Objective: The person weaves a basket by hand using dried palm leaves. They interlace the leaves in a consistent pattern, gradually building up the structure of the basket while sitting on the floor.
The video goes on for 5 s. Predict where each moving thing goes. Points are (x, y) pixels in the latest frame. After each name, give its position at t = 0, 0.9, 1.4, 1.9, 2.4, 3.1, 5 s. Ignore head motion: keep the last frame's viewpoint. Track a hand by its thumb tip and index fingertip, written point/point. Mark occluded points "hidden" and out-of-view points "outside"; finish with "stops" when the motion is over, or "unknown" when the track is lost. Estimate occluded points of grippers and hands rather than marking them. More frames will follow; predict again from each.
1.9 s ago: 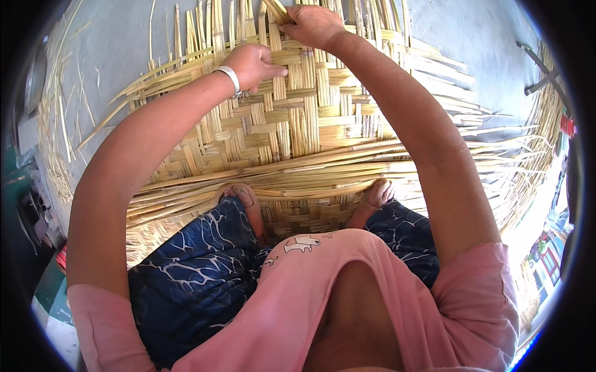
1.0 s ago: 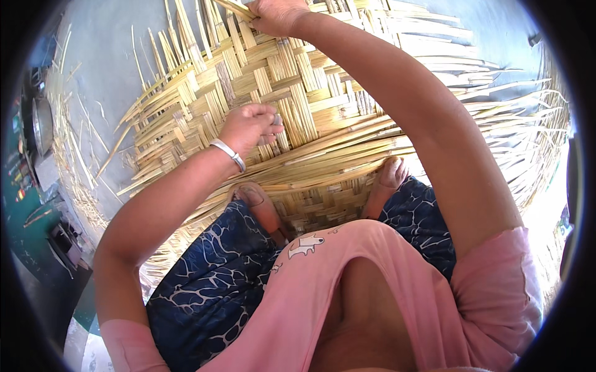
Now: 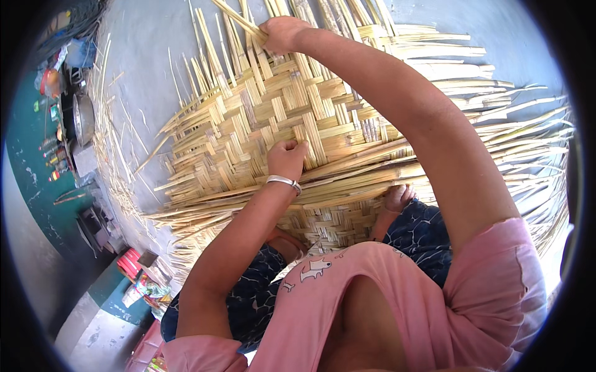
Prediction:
bunch of flat dried palm strips: (268, 40) (279, 45) (284, 47) (285, 54) (281, 54) (278, 60) (285, 58)
left hand: (304, 142)/(299, 148) (304, 139)/(302, 152) (308, 152)/(306, 159) (303, 144)/(302, 150) (301, 141)/(301, 146) (306, 150)/(305, 156) (308, 144)/(304, 157)
right hand: (274, 42)/(266, 40) (262, 44)/(272, 40) (260, 39)/(273, 40) (265, 45)/(274, 43) (270, 54)/(273, 45) (272, 58)/(276, 53) (252, 27)/(250, 21)

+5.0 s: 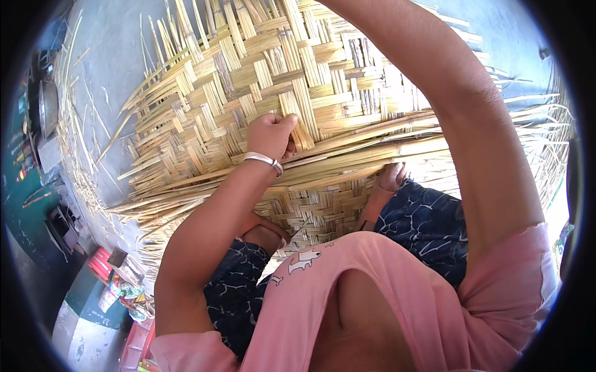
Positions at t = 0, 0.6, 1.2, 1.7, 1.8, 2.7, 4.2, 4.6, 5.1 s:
bunch of flat dried palm strips: (277, 17) (279, 15) (278, 17) (266, 7) (266, 2) outside stops
long pale dried palm strip: hidden hidden hidden hidden hidden hidden (355, 130) (340, 129) (343, 129)
left hand: (295, 116)/(289, 131) (290, 115)/(280, 118) (285, 116)/(269, 120) (287, 106)/(270, 113) (288, 105)/(270, 112) (294, 80)/(284, 55) (293, 159)/(288, 150) (275, 159)/(272, 154) (301, 145)/(301, 139)
right hand: outside outside outside (257, 12)/(265, 7) (257, 9)/(266, 4) (280, 2)/outside (411, 142)/(409, 128) (407, 157)/(405, 146) (408, 137)/(399, 125)

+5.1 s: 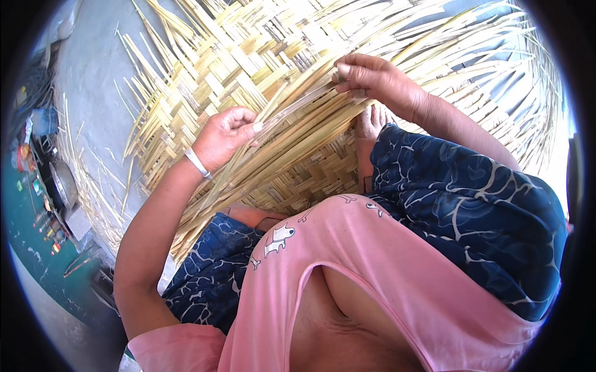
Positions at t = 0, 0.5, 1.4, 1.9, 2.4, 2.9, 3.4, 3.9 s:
long pale dried palm strip: (289, 97) (299, 90) (285, 62) (317, 53) (329, 62) (337, 81) (314, 95) (309, 99)
long tan dried palm strip: hidden hidden (312, 82) (333, 67) (336, 67) (329, 75) (315, 101) (309, 103)
left hand: (258, 125)/(260, 122) (256, 127)/(256, 124) (252, 103)/(249, 113) (291, 88)/(298, 94) (292, 99)/(285, 93) (324, 98)/(318, 99) (265, 127)/(261, 116) (263, 130)/(260, 130)
right hand: (345, 73)/(340, 70) (380, 33)/(372, 46) outside (340, 51)/(340, 48) (374, 18)/(365, 26) (339, 67)/(336, 80) (354, 97)/(351, 88) (343, 96)/(339, 104)

